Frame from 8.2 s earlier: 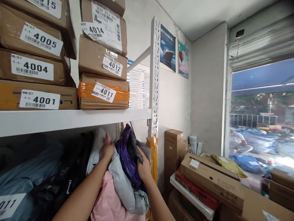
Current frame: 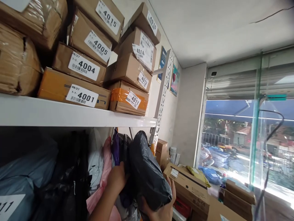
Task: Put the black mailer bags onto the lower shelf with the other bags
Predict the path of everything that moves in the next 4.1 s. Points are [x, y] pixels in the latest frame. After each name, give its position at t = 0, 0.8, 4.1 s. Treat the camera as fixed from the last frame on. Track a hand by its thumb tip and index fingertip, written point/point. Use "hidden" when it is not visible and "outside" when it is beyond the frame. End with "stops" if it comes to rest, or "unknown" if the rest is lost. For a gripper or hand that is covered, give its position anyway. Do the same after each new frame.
bunch of black and purple mailer bags: [121, 157] [116, 160] [117, 172]
dark gray-black mailer bag: [148, 172] [130, 156] [134, 168]
left hand: [125, 173]/[123, 166] [118, 173]/[120, 173] [102, 200]/[104, 189]
right hand: [146, 192]/[170, 179] [129, 157]/[133, 145] unknown

